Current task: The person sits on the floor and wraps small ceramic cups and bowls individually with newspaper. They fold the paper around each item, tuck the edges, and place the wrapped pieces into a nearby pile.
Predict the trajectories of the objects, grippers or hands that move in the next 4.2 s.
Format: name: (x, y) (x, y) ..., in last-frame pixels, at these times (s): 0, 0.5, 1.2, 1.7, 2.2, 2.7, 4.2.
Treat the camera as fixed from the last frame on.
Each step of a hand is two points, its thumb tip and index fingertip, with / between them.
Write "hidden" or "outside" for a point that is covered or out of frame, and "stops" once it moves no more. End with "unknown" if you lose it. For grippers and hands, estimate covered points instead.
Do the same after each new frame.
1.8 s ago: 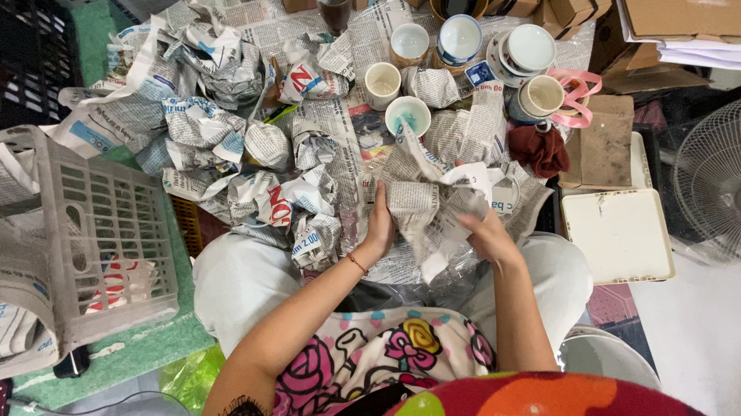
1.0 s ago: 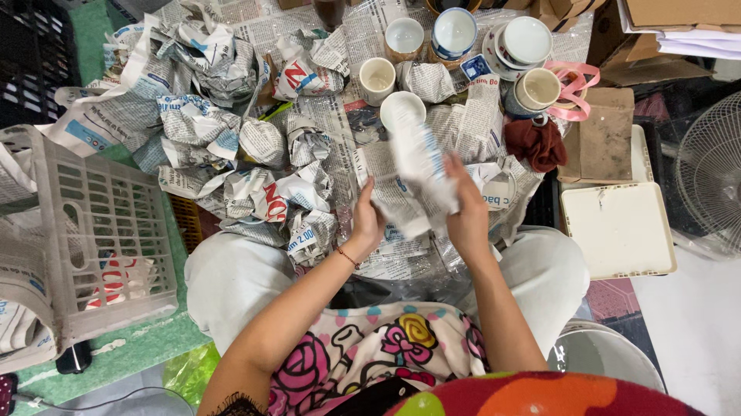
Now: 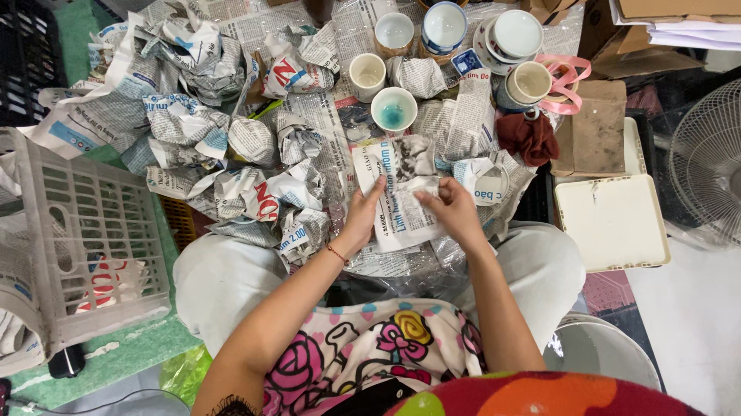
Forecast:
newspaper sheet with blue headline and photo: (397, 192) (415, 203) (416, 192) (378, 244) (376, 226) (383, 210) (409, 177)
left hand: (381, 180)/(389, 178) (396, 190)/(398, 183) (342, 172)/(382, 166) (373, 200)/(365, 175) (360, 180)/(354, 173) (352, 172)/(353, 157) (375, 198)/(345, 137)
right hand: (420, 195)/(429, 189) (441, 164)/(442, 174) (439, 193)/(430, 190) (388, 224)/(394, 213) (405, 214)/(405, 216) (418, 204)/(417, 201) (442, 185)/(447, 157)

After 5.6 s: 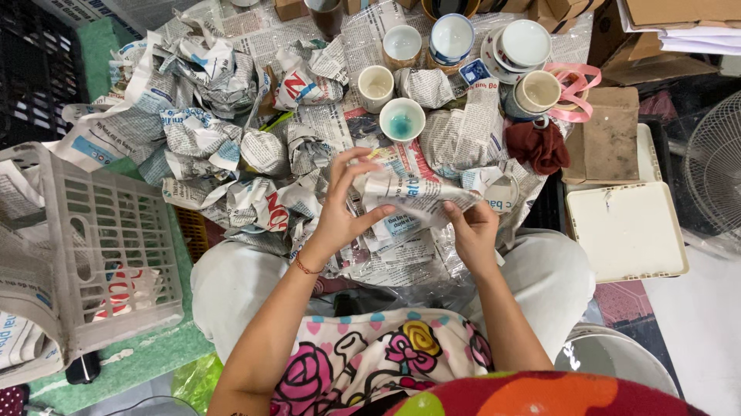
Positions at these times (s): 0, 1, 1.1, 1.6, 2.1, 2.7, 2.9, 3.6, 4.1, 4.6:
newspaper sheet with blue headline and photo: (408, 192) (389, 213) (390, 212) (389, 209) stops
left hand: (391, 210)/(376, 173) (399, 234)/(391, 181) (399, 241)/(391, 183) (393, 243)/(395, 178) (404, 241)/(395, 167) (405, 241)/(394, 171) (413, 242)/(405, 182) (397, 250)/(393, 185) (407, 240)/(400, 187) (409, 217)/(404, 211)
right hand: (445, 201)/(445, 192) (402, 223)/(401, 203) (404, 225)/(410, 202) (398, 209)/(423, 182) (407, 260)/(413, 185) (394, 275)/(400, 203) (386, 270)/(403, 201) (386, 227)/(407, 187) (402, 209)/(412, 176) (471, 215)/(499, 165)

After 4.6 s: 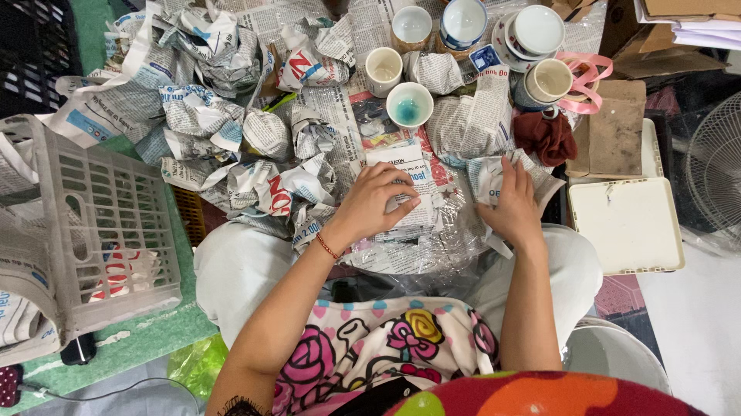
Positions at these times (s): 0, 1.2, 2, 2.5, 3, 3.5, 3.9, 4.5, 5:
newspaper sheet with blue 'c bao' headline: (505, 187) (422, 206) (448, 167) (448, 168) (446, 168) (439, 198) (432, 215) (421, 195) (404, 197)
small white ceramic bowl: hidden hidden (533, 78) (557, 27) (546, 29) stops
left hand: (418, 206)/(412, 199) (413, 184)/(408, 178) (393, 163)/(398, 184) (398, 164)/(392, 199) (398, 162)/(395, 204) (412, 177)/(411, 172) (410, 218)/(408, 154) (396, 176)/(403, 173) (373, 159)/(397, 154)
right hand: (478, 207)/(509, 156) (416, 209)/(439, 158) (551, 94)/(556, 81) (582, 37)/(591, 23) (568, 38)/(578, 32) (454, 174)/(457, 124) (463, 177)/(456, 161) (455, 167)/(450, 153) (449, 204)/(445, 199)

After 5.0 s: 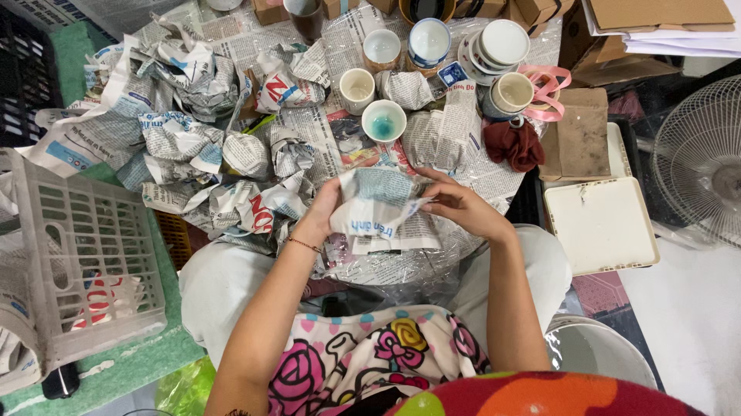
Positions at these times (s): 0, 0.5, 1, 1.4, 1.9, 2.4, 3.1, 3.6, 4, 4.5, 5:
newspaper sheet with blue 'c bao' headline: (384, 208) (386, 208) (400, 213) (405, 210) (410, 210) (400, 186) (418, 188) (412, 214) (406, 209) (389, 207) (388, 213)
left hand: (353, 173)/(376, 167) (332, 152)/(375, 163) (375, 190)/(384, 168) (377, 191)/(382, 175) (384, 197)/(389, 188) (368, 183)/(370, 170) (378, 189)/(382, 175) (366, 181)/(390, 184) (382, 196)/(378, 178) (366, 179)/(358, 159) (381, 223)/(382, 193)
right hand: (428, 212)/(424, 207) (441, 206)/(423, 201) (428, 187)/(450, 175) (427, 185)/(428, 168) (428, 189)/(437, 165) (432, 193)/(426, 178) (431, 191)/(434, 182) (434, 213)/(430, 218) (455, 186)/(433, 205) (400, 217)/(397, 204) (389, 234)/(402, 203)

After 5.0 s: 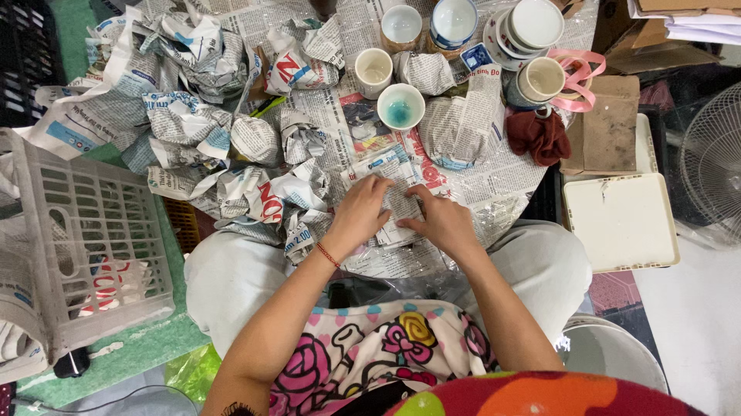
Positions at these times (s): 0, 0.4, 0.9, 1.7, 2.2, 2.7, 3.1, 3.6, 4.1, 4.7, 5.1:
newspaper sheet with blue 'c bao' headline: (396, 205) (391, 203) (385, 201) (383, 198) (380, 199) (358, 206) (358, 202) (369, 213) (388, 231) stops
newspaper wrapper with blue '2.00' print: (304, 233) (304, 233) (304, 233) (304, 233) (304, 233) (304, 233) (303, 241) (403, 196) (397, 189) (392, 190) (392, 195)
left hand: (389, 214)/(390, 182) (391, 245)/(392, 182) (390, 241)/(391, 180) (383, 192)/(352, 162) (390, 206)/(388, 174) (414, 218)/(402, 177) (414, 217)/(403, 178) (402, 216)/(392, 189) (371, 195)/(383, 159) (393, 185)/(380, 148) (385, 175)/(388, 153)
right hand: (397, 226)/(411, 194) (398, 231)/(409, 193) (383, 194)/(401, 158) (395, 188)/(409, 157) (397, 196)/(407, 156) (316, 233)/(334, 216) (339, 218)/(348, 201) (427, 178)/(423, 168) (422, 179)/(418, 159) (435, 177)/(428, 180) (415, 186)/(433, 188)

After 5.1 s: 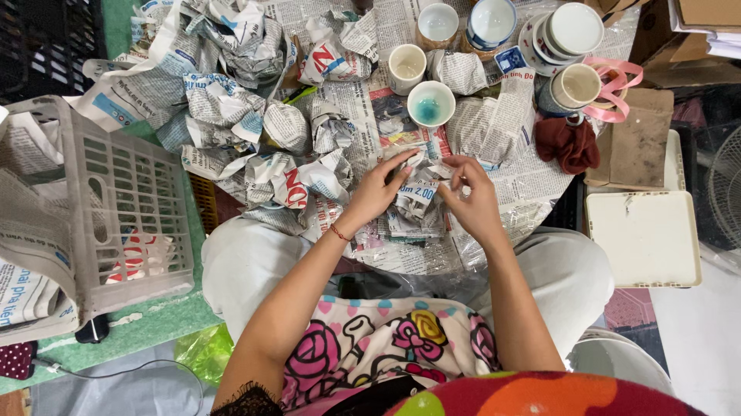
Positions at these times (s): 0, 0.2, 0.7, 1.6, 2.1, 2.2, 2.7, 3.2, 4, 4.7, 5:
newspaper wrapper with blue '2.00' print: (418, 191) (419, 189) (424, 191) (413, 165) (406, 173) (404, 173) (419, 187) (418, 174) (421, 180) (429, 161) (429, 146)
small white cup with blue band: hidden hidden hidden (425, 175) (428, 183) (429, 188) (453, 168) (436, 98) stops
left hand: (411, 170)/(415, 149) (409, 167)/(416, 149) (415, 218)/(416, 149) (390, 158)/(387, 166) (377, 154)/(373, 161) (379, 153)/(375, 161) (400, 184)/(395, 156) (388, 196)/(389, 166) (393, 174)/(390, 157) (386, 167)/(382, 184) (389, 163)/(402, 172)
right hand: (440, 184)/(458, 187) (435, 192)/(450, 172) (453, 193)/(456, 183) (456, 189)/(462, 173) (426, 191)/(439, 154) (435, 185)/(421, 157) (475, 163)/(469, 145) (456, 91)/(474, 76) (496, 137)/(488, 131) (441, 182)/(469, 158) (433, 189)/(488, 151)

